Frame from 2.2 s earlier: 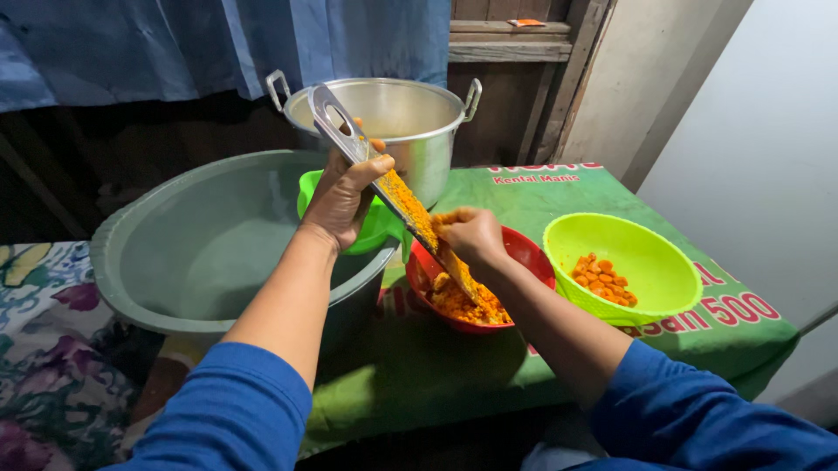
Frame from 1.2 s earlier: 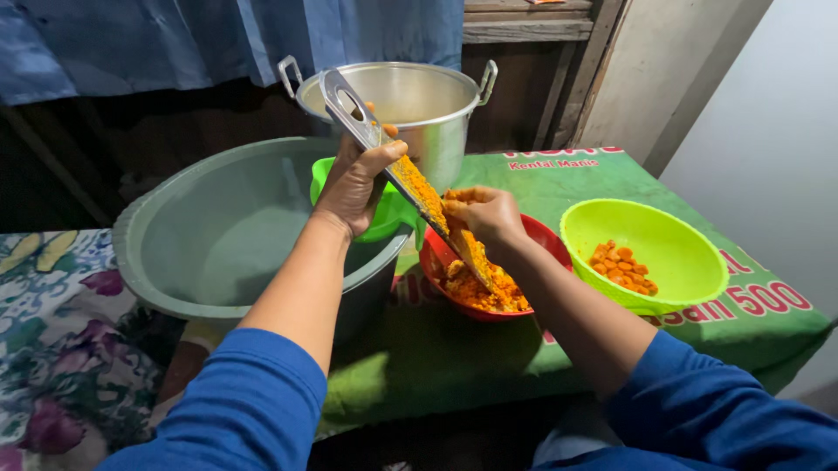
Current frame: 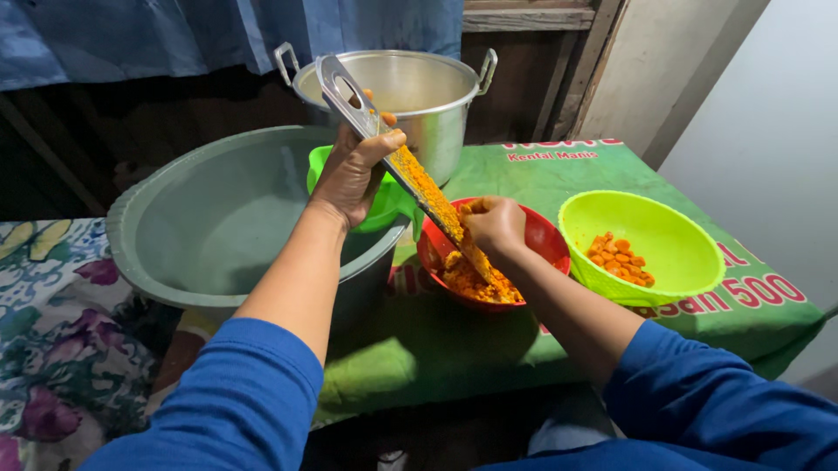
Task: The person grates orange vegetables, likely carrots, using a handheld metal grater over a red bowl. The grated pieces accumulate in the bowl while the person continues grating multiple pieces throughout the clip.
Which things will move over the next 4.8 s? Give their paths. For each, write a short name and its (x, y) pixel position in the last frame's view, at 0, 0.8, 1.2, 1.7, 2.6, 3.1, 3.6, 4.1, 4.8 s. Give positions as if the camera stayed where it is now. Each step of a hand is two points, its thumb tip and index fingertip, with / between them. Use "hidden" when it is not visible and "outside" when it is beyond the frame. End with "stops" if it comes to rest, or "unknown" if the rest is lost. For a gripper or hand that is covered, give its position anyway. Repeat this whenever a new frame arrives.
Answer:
small orange vegetable piece: (463, 213) (463, 218) (453, 208) (464, 216) (429, 177) (431, 179) (437, 184) (430, 173) (452, 209)
right hand: (464, 214)/(464, 209) (459, 211)/(460, 206) (457, 210)/(454, 205) (461, 217)/(461, 214) (442, 185)/(431, 172) (439, 183)/(429, 172) (443, 190)/(437, 182) (435, 179)/(433, 174) (455, 208)/(453, 202)

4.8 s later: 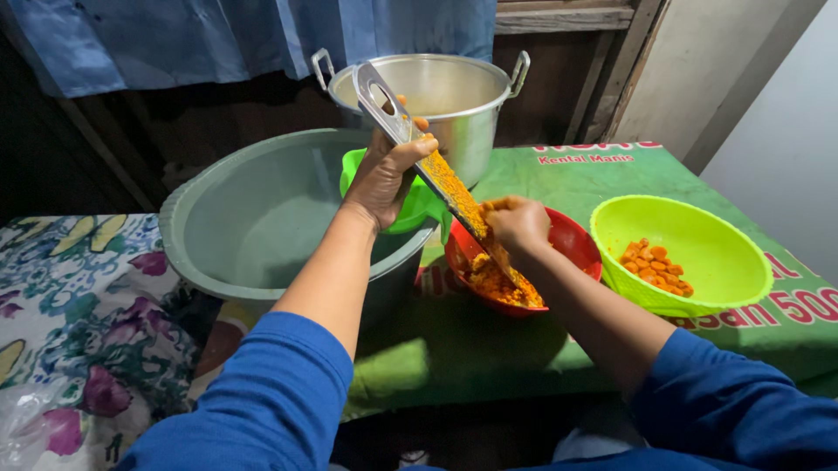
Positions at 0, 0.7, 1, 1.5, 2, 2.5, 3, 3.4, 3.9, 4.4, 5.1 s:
small orange vegetable piece: (484, 212) (460, 179) (491, 216) (500, 225) (479, 198) (478, 200) (476, 195) (487, 211) (487, 211) (491, 213) (460, 177)
right hand: (487, 211)/(485, 205) (470, 185)/(460, 176) (496, 217)/(488, 210) (505, 230)/(498, 223) (480, 202)/(477, 196) (491, 205)/(476, 197) (487, 204)/(475, 195) (501, 217)/(488, 210) (498, 221)/(486, 212) (501, 224)/(490, 216) (481, 193)/(465, 183)

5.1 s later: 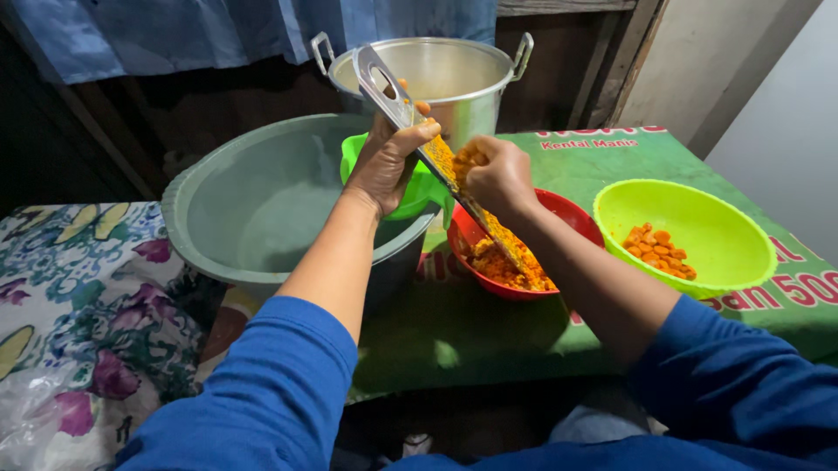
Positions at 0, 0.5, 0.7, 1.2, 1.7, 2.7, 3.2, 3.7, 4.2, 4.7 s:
small orange vegetable piece: (461, 161) (471, 169) (498, 204) (489, 195) (481, 180) (470, 173) (479, 182) (496, 202) (510, 224) (520, 236)
right hand: (481, 176)/(466, 167) (489, 185)/(469, 176) (509, 211)/(495, 205) (496, 203)/(491, 196) (487, 196)/(481, 186) (491, 188)/(476, 182) (493, 200)/(479, 191) (500, 214)/(492, 208) (521, 237)/(506, 223) (513, 231)/(520, 233)

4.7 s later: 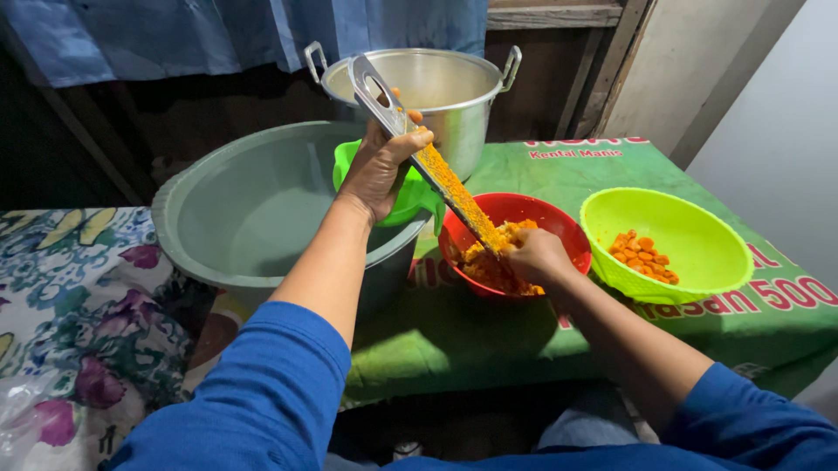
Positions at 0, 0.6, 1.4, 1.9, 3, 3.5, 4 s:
small orange vegetable piece: hidden hidden hidden hidden (597, 190) (493, 219) (492, 213)
right hand: (501, 239)/(508, 241) (513, 243)/(500, 230) (517, 216)/(508, 222) (559, 211)/(561, 203) (597, 200)/(599, 193) (497, 222)/(494, 216) (497, 213)/(492, 209)

